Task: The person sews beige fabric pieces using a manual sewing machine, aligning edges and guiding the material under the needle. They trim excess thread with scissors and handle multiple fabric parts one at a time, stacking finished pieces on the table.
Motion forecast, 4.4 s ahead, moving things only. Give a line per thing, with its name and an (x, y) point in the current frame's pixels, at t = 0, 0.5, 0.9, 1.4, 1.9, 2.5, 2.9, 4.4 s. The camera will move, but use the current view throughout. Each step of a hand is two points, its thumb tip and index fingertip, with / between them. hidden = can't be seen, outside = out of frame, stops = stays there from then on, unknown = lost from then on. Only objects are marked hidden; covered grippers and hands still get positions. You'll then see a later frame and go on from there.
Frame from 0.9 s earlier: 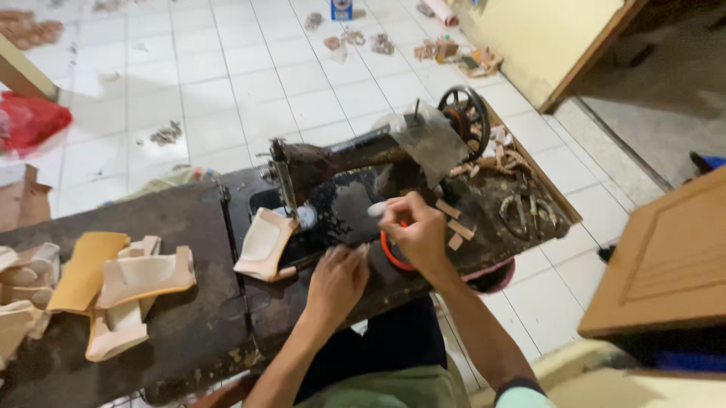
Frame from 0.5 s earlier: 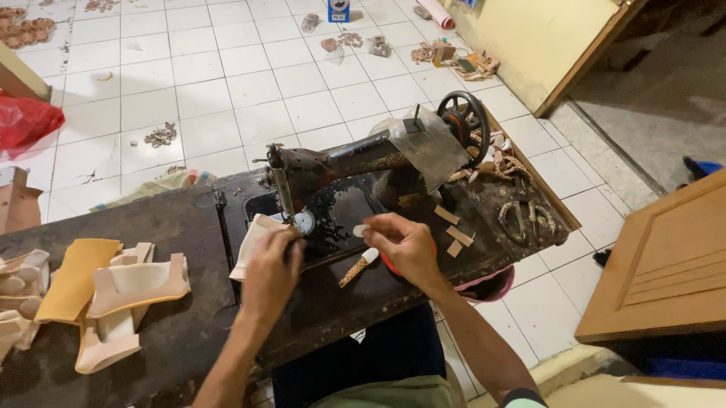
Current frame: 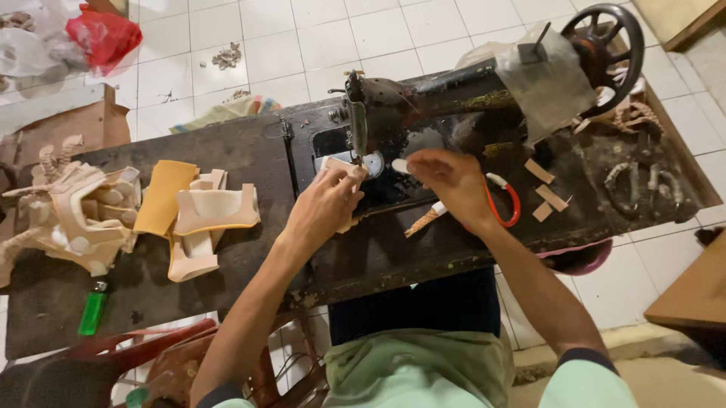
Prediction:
beige fabric piece with white lining: (338, 177) (334, 170) (334, 165) (332, 159) (328, 159) (309, 152) (313, 151) (306, 157)
small white round patch: (400, 165) (363, 168) (363, 167) hidden hidden hidden hidden hidden
black sewing machine handwheel: (601, 60) (601, 60) (601, 60) (597, 36) (607, 53) stops
left hand: (361, 200)/(360, 176) (355, 202)/(353, 188) (355, 195)/(358, 175) (356, 211)/(360, 181) (349, 192)/(359, 170) (340, 179)/(349, 163) (348, 171)/(352, 160) (359, 162)/(358, 142)
right hand: (411, 171)/(409, 163) (369, 166)/(379, 160) (370, 169)/(383, 166) (606, 18)/(608, 11) (552, 109)/(557, 101) (372, 112)/(367, 105) (380, 127)/(380, 120) (377, 128)/(374, 110)

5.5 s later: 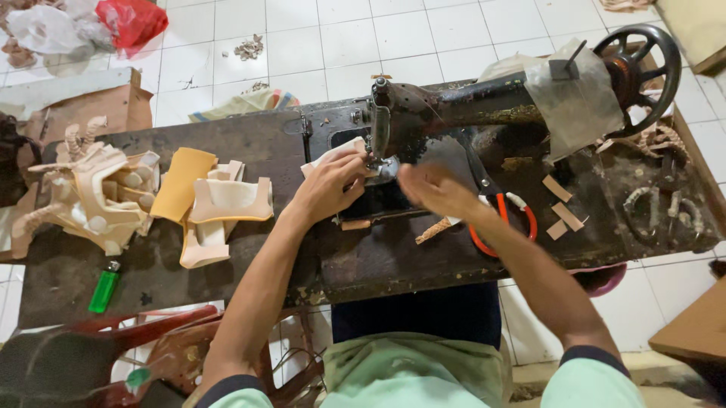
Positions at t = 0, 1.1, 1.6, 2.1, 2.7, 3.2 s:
right hand: (403, 176)/(416, 202) (380, 257)/(391, 278) (439, 226)/(412, 286) (432, 229)/(406, 292) (430, 233)/(405, 297) (406, 140)/(402, 131)

